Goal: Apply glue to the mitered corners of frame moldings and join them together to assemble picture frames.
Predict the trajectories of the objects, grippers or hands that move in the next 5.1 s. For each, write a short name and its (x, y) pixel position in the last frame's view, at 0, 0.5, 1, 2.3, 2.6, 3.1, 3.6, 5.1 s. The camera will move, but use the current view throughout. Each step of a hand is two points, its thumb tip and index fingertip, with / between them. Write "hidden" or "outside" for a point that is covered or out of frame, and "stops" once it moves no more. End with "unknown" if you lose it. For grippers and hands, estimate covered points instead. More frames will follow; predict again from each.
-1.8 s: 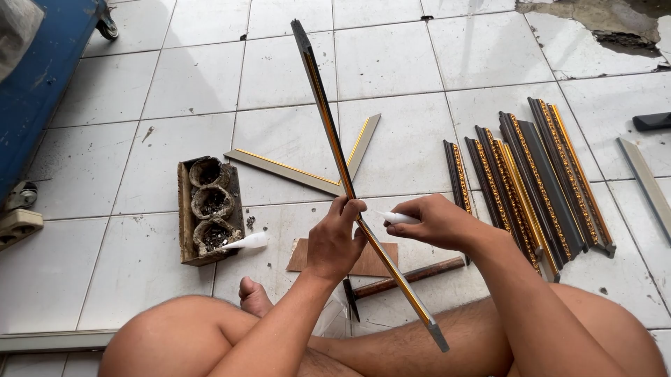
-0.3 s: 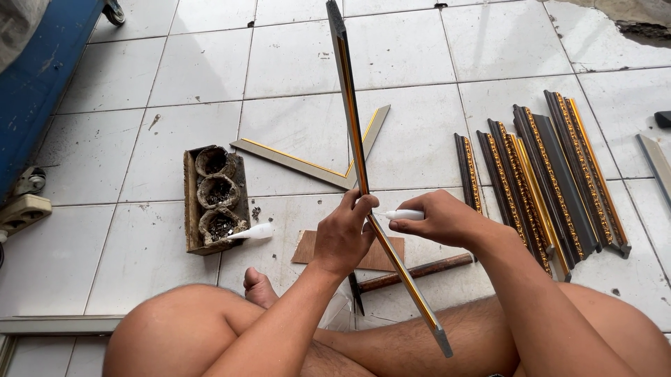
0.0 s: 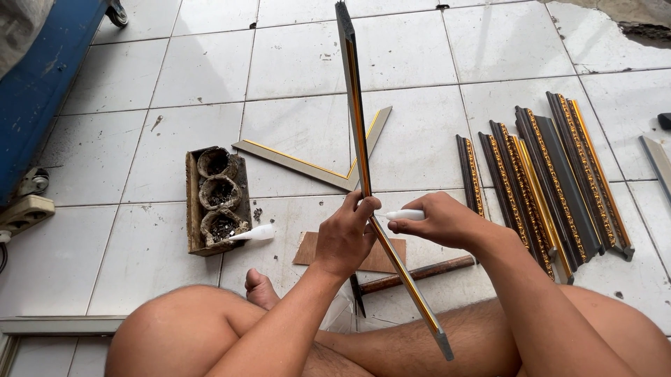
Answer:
grey and gold L-shaped frame half: (364, 178) (365, 179) (365, 180) (331, 179) (334, 185) (339, 186) (338, 187) (330, 187)
small white glue bottle: (407, 215) (406, 215) (406, 214) (409, 201) (411, 208) (408, 212) (408, 212) (428, 213)
left hand: (369, 222)/(377, 209) (368, 222)/(378, 208) (368, 223)/(378, 208) (360, 216)/(366, 200) (376, 216)/(363, 203) (385, 219)/(365, 205) (386, 220)/(365, 205) (385, 220)/(359, 202)
right hand: (392, 224)/(399, 233) (392, 225)/(404, 242) (389, 224)/(403, 242) (392, 197)/(402, 224) (394, 207)/(412, 234) (389, 216)/(423, 237) (388, 215)/(422, 235) (423, 225)/(422, 210)

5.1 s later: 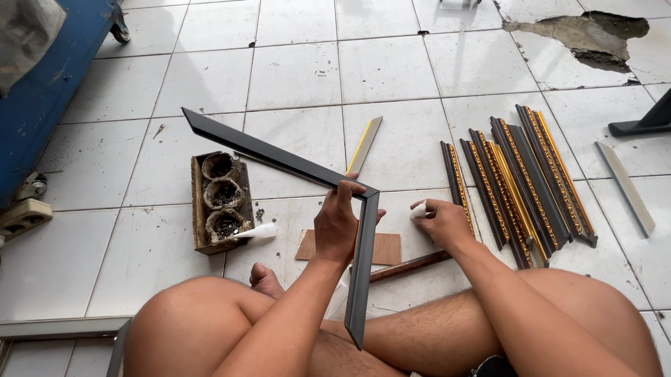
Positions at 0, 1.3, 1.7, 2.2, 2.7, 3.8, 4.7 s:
grey and gold L-shaped frame half: (333, 181) (337, 182) (341, 182) (338, 202) (398, 191) (355, 190) (360, 191)
small white glue bottle: (419, 210) (389, 196) (405, 190) (402, 215) stops
left hand: (384, 211)/(360, 194) (384, 214)/(366, 198) (394, 215)/(365, 199) (386, 217)/(362, 205) (396, 195)/(363, 170) (359, 178)/(355, 194) (369, 176)/(365, 192)
right hand: (415, 222)/(414, 208) (381, 203)/(390, 200) (397, 195)/(406, 194) (424, 219)/(419, 193) (417, 175)/(414, 196) (401, 169)/(402, 185) (401, 167)/(406, 181)

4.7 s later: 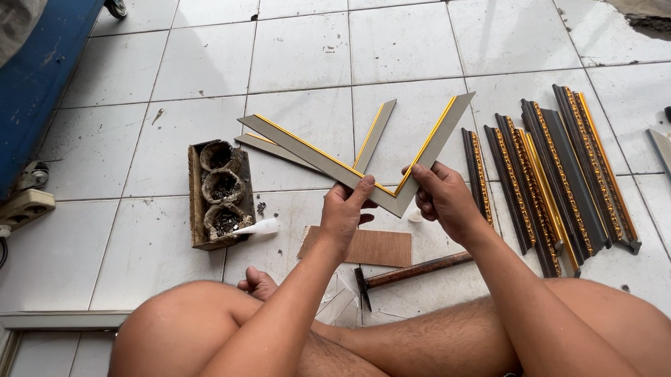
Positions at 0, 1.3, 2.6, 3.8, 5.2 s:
grey and gold L-shaped frame half: (367, 190) (371, 184) (372, 187) (383, 165) (374, 136)
left hand: (376, 174)/(372, 190) (354, 189)/(358, 198) (369, 176)/(364, 171) (372, 154)/(373, 143) (365, 153)/(354, 124)
right hand: (414, 164)/(419, 180) (430, 154)/(413, 165) (428, 154)/(412, 171) (414, 160)/(404, 157) (459, 130)/(429, 148)

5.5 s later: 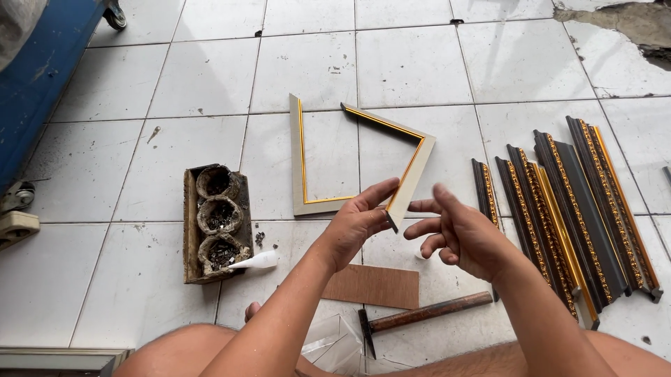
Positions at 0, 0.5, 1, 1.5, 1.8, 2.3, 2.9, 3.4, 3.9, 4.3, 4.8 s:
grey and gold L-shaped frame half: (419, 160) (436, 131) (436, 131) (430, 136) stops
left hand: (395, 218)/(398, 179) (360, 232)/(351, 193) (332, 233)/(351, 221) (331, 232)/(351, 220) (340, 233)/(354, 220) (348, 233)/(357, 218) (347, 230)/(356, 216) (355, 231)/(366, 216) (377, 234)/(387, 222) (378, 234)/(385, 222) (381, 237)/(404, 217)
right hand: (439, 185)/(410, 208) (458, 189)/(461, 178) (431, 230)/(430, 212) (440, 230)/(412, 216) (439, 236)/(407, 226) (436, 234)/(405, 227) (436, 235)/(405, 227) (436, 236)/(407, 227) (436, 231)/(410, 213) (434, 232)/(409, 218) (440, 238)/(407, 225)

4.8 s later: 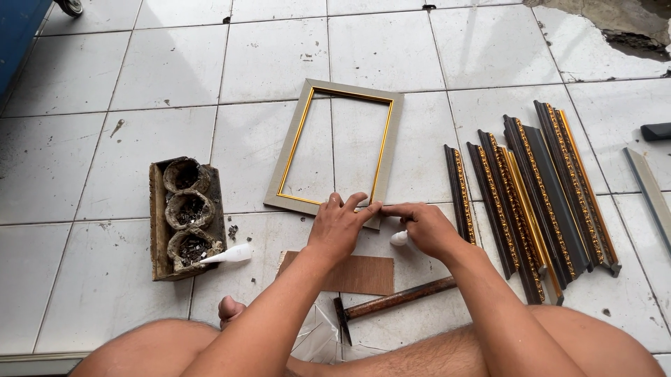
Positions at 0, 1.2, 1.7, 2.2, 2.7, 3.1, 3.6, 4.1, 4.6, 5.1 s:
grey and gold L-shaped frame half: (395, 120) (392, 119) (356, 120) (352, 120) stops
grey and gold L-shaped frame half: (277, 182) (258, 204) (256, 205) (254, 209) stops
small white glue bottle: (399, 239) (386, 211) (383, 213) (386, 207) stops
left hand: (356, 225)/(378, 204) (348, 223)/(353, 209) (349, 226)/(354, 210) (353, 229)/(353, 212) (355, 226)/(351, 215) (357, 226)/(351, 216) (358, 228)/(352, 217) (358, 227)/(353, 217) (352, 229)/(365, 204) (352, 230)/(365, 213)
right hand: (412, 223)/(380, 211) (378, 217)/(375, 211) (374, 221)/(370, 216) (378, 212)/(370, 205) (376, 212)/(369, 206) (378, 208)/(371, 204) (377, 211)/(371, 207) (376, 212)/(369, 206) (372, 213)/(367, 210) (374, 215)/(367, 212)

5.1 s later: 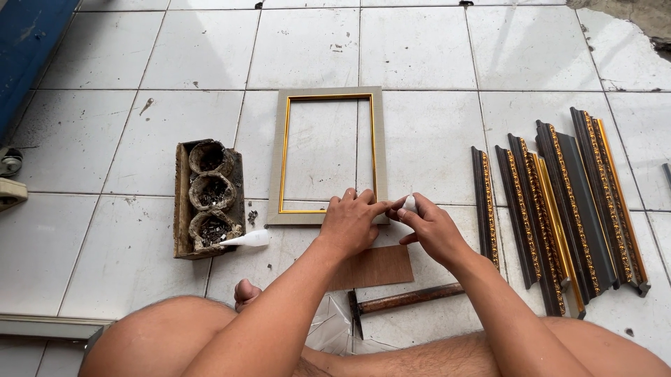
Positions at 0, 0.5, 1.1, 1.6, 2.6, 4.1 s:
small white glue bottle: (409, 204) (411, 208) (413, 231) stops
right hand: (397, 211)/(389, 208) (399, 216)/(400, 213) (413, 244)/(417, 232) (409, 245)/(418, 237) (403, 245)/(421, 242) (404, 240)/(420, 241)

